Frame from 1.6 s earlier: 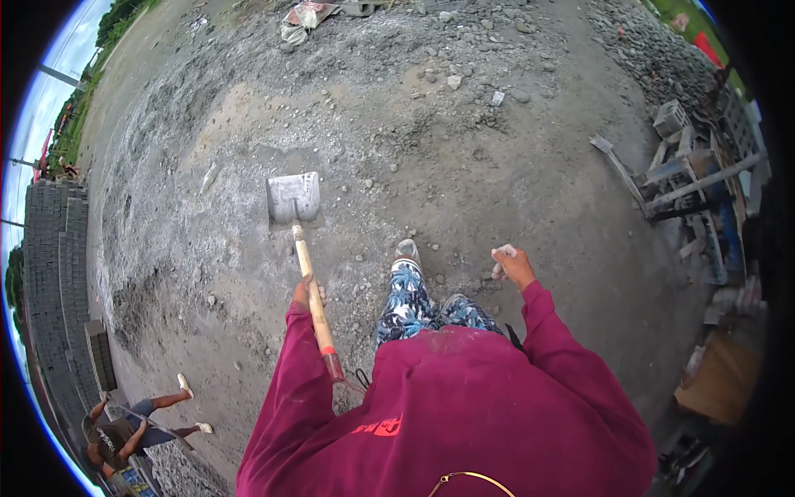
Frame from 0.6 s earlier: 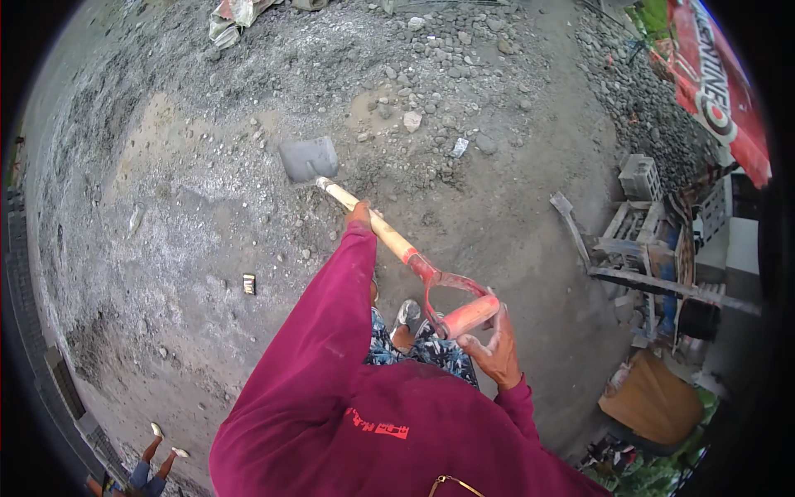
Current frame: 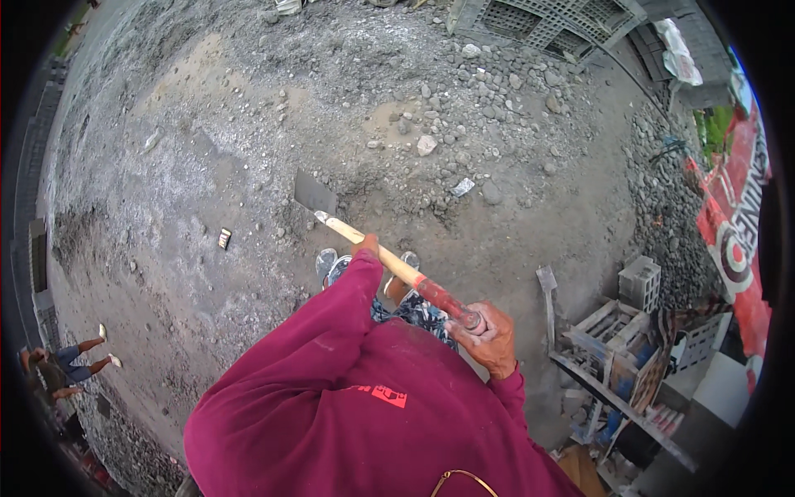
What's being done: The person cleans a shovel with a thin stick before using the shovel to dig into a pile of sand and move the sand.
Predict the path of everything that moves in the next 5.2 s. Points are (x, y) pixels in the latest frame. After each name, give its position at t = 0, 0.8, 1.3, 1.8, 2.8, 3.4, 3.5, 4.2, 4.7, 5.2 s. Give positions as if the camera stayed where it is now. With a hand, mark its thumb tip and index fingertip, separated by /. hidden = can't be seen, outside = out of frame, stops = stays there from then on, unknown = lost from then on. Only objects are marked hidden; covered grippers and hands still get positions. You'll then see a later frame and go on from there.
shovel with wooden shaft and red grip: (388, 258) (465, 146) (545, 112) (502, 104) (531, 123) (531, 118) (515, 115) (548, 111) (575, 109) (527, 126)
left hand: (374, 236)/(372, 245) (451, 145)/(446, 155) (524, 117)/(524, 125) (489, 103)/(486, 111) (519, 127)/(512, 134) (522, 120)/(516, 129) (506, 118)/(503, 127) (541, 112)/(532, 120) (570, 109)/(567, 120) (521, 131)/(513, 138)
right hand: (451, 328)/(466, 316) (561, 156)/(562, 165) (623, 97)/(630, 107) (584, 103)/(586, 110) (609, 128)/(612, 136) (618, 127)/(620, 135) (601, 124)/(603, 132) (634, 126)/(634, 135) (654, 120)/(654, 128) (610, 127)/(612, 137)

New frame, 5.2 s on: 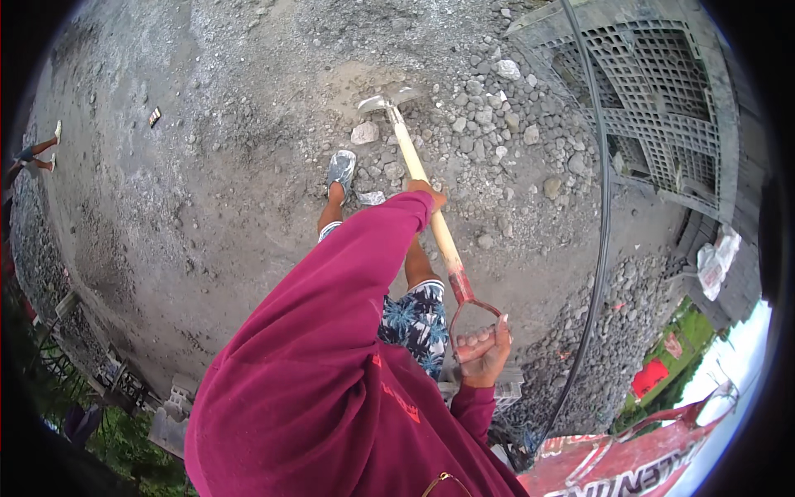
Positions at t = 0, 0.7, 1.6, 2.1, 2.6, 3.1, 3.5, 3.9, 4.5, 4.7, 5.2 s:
shovel with wooden shaft and red grip: (432, 214) (423, 221) (421, 290) (444, 313) (452, 312) (472, 300) (461, 322) (475, 323) (484, 306) (512, 295) (477, 279)
left hand: (441, 202)/(427, 201) (424, 193)/(410, 194) (424, 253)/(417, 255) (456, 275)/(450, 276) (448, 267)/(444, 273) (469, 266)/(460, 266) (461, 290)/(447, 292) (474, 285)/(473, 288) (483, 268)/(480, 273) (507, 251)/(502, 253) (478, 235)/(473, 237)
right hand: (513, 323)/(498, 338) (526, 316)/(515, 332) (506, 383)/(501, 391) (504, 431)/(503, 430) (514, 398)/(514, 400) (542, 383)/(534, 393) (542, 404)/(537, 409) (532, 406)/(541, 402) (553, 388)/(555, 390) (559, 383)/(566, 383) (528, 373)/(530, 373)

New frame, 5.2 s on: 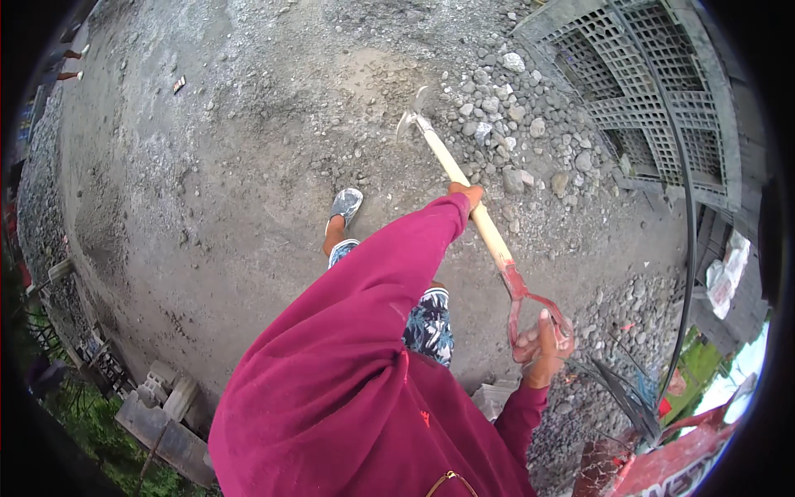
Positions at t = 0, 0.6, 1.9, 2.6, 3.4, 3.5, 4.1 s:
shovel with wooden shaft and red grip: (479, 215) (363, 230) (221, 311) (219, 308) (218, 304) (229, 286) (255, 232)
left hand: (480, 186)/(475, 192) (400, 198)/(403, 205) (234, 302)/(233, 300) (227, 312)/(225, 312) (226, 300)/(225, 300) (239, 282)/(238, 281) (270, 225)/(269, 224)
right hand: (549, 314)/(551, 320) (298, 430)/(347, 419) (194, 407)/(191, 407) (207, 373)/(202, 374) (198, 360)/(195, 362) (210, 344)/(207, 345) (226, 290)/(224, 292)

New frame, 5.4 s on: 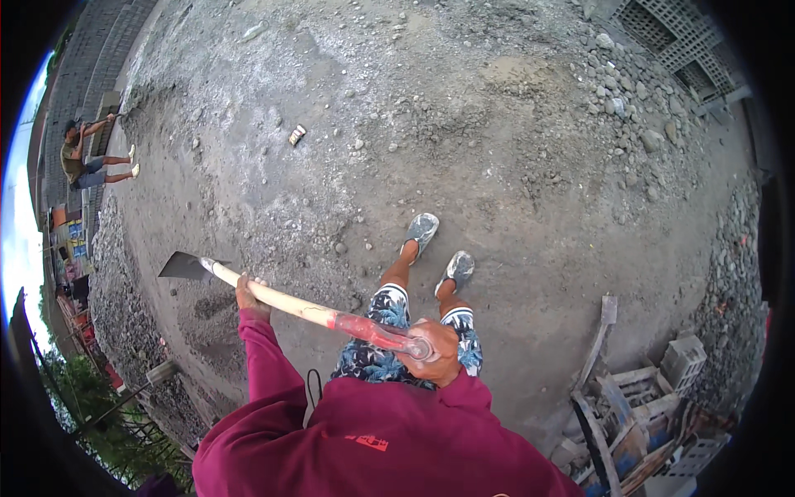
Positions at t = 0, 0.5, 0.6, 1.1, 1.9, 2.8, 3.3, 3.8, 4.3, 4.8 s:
shovel with wooden shaft and red grip: (298, 307) (441, 297) (457, 303) (455, 289) (453, 233) (416, 173) (415, 186) (405, 107) (333, 187) (468, 294)
left hand: (245, 267)/(249, 273) (447, 282)/(444, 284) (462, 289)/(458, 291) (466, 303)/(461, 306) (456, 241)/(453, 244) (426, 177)/(422, 180) (425, 189)/(422, 192) (408, 99)/(406, 101) (304, 161)/(304, 165) (470, 281)/(465, 281)
right hand: (401, 347)/(413, 336) (507, 416)/(499, 422) (509, 421)/(500, 428) (489, 392)/(481, 400) (492, 325)/(485, 332) (448, 298)/(432, 296) (437, 320)/(421, 326) (435, 166)/(428, 173) (419, 243)/(433, 242) (488, 420)/(476, 427)

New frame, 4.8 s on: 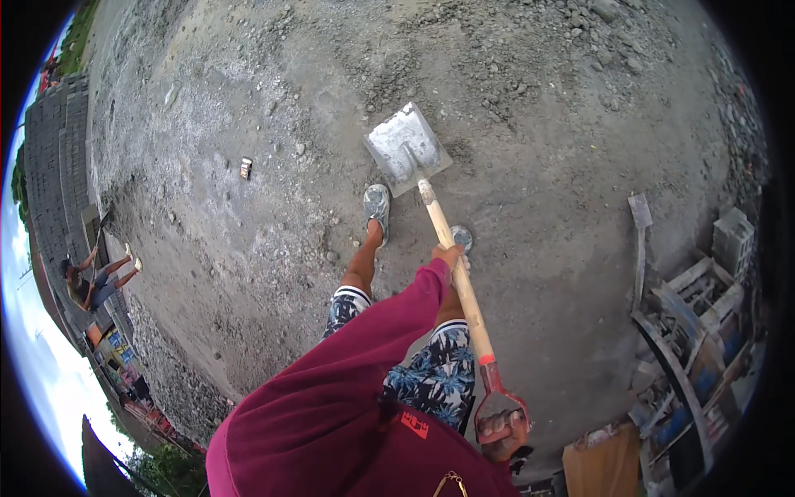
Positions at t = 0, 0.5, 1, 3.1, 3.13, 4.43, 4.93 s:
shovel with wooden shaft and red grip: (456, 265) (456, 242) (441, 217) (403, 105) (402, 109) (262, 264) (189, 339)
left hand: (460, 245)/(456, 247) (472, 251)/(467, 254) (452, 226)/(449, 233) (420, 105)/(416, 111) (416, 105)/(413, 111) (262, 236)/(265, 239) (180, 333)/(188, 334)
right hand: (518, 412)/(505, 423) (515, 361)/(500, 373) (502, 334)/(488, 346) (451, 196)/(448, 196) (446, 205)/(443, 204) (343, 305)/(353, 302) (220, 327)/(225, 321)

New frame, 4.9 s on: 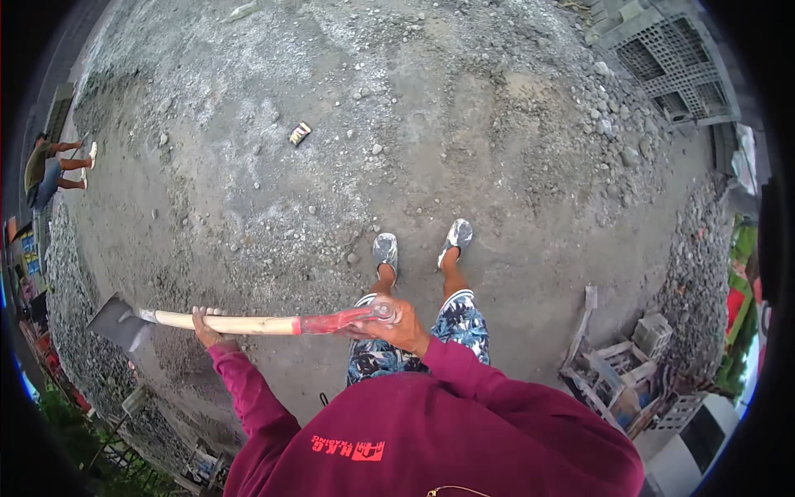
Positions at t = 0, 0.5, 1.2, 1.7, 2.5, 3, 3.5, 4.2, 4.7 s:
shovel with wooden shaft and red grip: (242, 326) (487, 234) (525, 147) (513, 139) (478, 132) (485, 147) (499, 209) (234, 317) (445, 197)
left hand: (193, 307)/(201, 311) (482, 223)/(478, 226) (518, 171)/(513, 174) (505, 160)/(500, 163) (487, 118)/(474, 122) (487, 124)/(484, 127) (481, 172)/(476, 178) (198, 311)/(205, 317) (450, 192)/(447, 197)
right hand: (361, 325)/(367, 317) (539, 351)/(534, 341) (590, 225)/(577, 224) (562, 208)/(554, 209) (492, 231)/(488, 230) (510, 267)/(506, 265) (606, 316)/(603, 325) (322, 299)/(324, 280) (508, 322)/(506, 305)

